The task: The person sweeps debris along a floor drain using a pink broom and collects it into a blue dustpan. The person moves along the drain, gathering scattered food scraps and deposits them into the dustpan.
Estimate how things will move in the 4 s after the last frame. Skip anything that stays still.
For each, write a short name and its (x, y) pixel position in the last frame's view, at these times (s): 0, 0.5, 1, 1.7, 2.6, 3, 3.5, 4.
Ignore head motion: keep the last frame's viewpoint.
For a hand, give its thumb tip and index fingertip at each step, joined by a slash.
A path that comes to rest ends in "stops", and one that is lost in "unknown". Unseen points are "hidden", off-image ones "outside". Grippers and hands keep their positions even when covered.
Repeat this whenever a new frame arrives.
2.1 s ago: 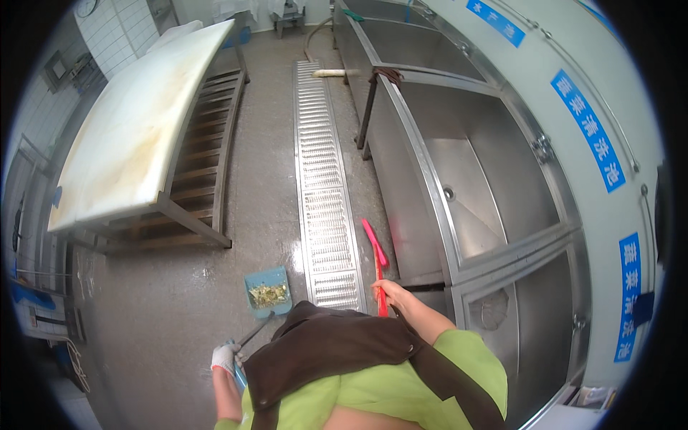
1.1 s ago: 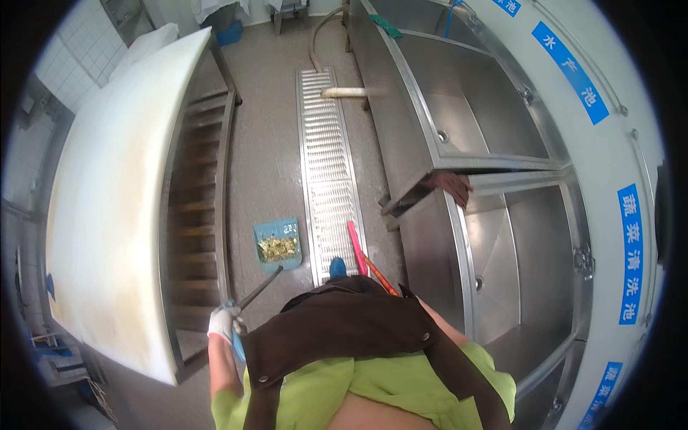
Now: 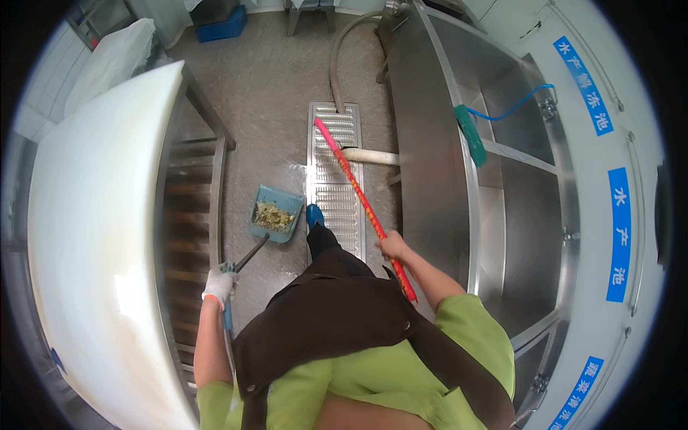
pink broom with red handle: (355, 188) (340, 156) (341, 147) (331, 144) (320, 146) (276, 238) (231, 378) outside
blue long-handled dustpan with food scraps: (274, 217) (294, 139) (298, 132) (291, 138) (254, 227) (266, 336) (315, 415) (343, 422)
left hand: (234, 276)/(234, 275) (261, 168)/(260, 171) (275, 142)/(271, 150) (258, 164)/(258, 167) (315, 326)/(303, 325) (360, 353)/(351, 357) (359, 394)/(359, 395) (365, 406)/(365, 405)
right hand: (376, 244)/(381, 250) (337, 189)/(340, 195) (353, 189)/(361, 196) (355, 205)/(358, 204) (338, 157)/(341, 152) (291, 206)/(293, 204) (221, 358)/(220, 354) outside

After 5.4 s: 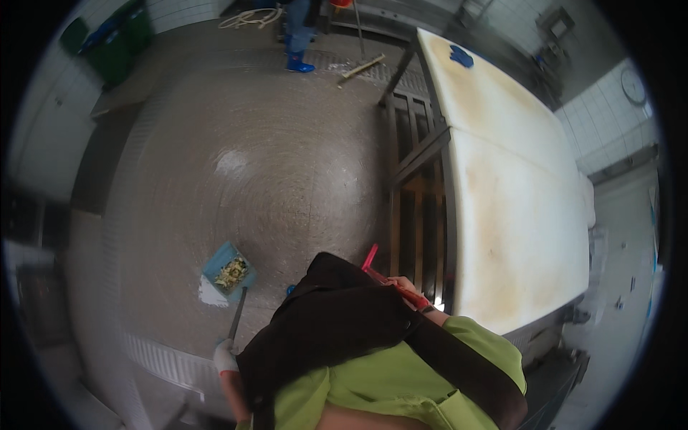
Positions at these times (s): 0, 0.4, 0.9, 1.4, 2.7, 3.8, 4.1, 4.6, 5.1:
pink broom with red handle: (374, 273) (376, 238) (334, 133) (340, 120) (360, 70) (410, 50) (420, 52) (429, 67) (430, 64)
blue long-handled dustpan with food scraps: (229, 272) (241, 206) (253, 154) (270, 122) (287, 102) (345, 64) (365, 49) (403, 47) (427, 58)
left hand: (228, 341)/(226, 340) (199, 249)/(197, 248) (205, 160)/(205, 158) (232, 99)/(230, 102) (263, 70)/(261, 67) (322, 30)/(322, 31) (350, 15)/(350, 15) (396, 16)/(396, 15) (438, 35)/(434, 36)
right hand: (386, 277)/(388, 279) (355, 223)/(357, 224) (323, 129)/(323, 130) (322, 112)/(324, 112) (349, 78)/(352, 79) (406, 48)/(407, 50) (421, 53)/(422, 53) (433, 72)/(432, 70) (445, 67)/(445, 66)

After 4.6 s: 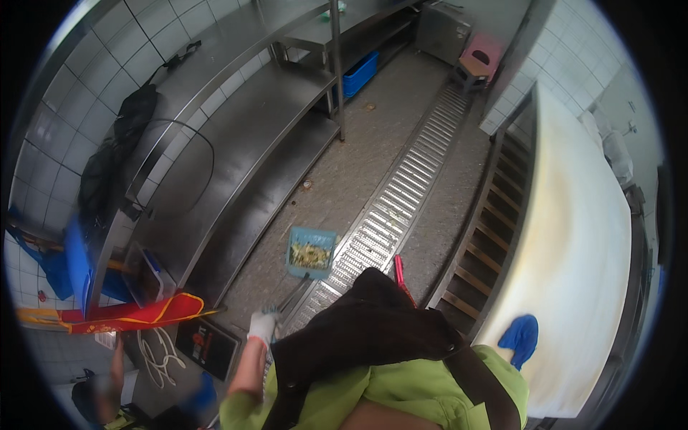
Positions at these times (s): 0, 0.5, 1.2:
pink broom with red handle: (401, 279) (396, 271) (389, 258)
blue long-handled dustpan with food scraps: (310, 255) (330, 186) (325, 174)
left hand: (279, 316)/(278, 319) (327, 178)/(323, 186) (184, 220)/(174, 222)
right hand: (431, 310)/(429, 311) (409, 235)/(410, 237) (390, 276)/(392, 277)

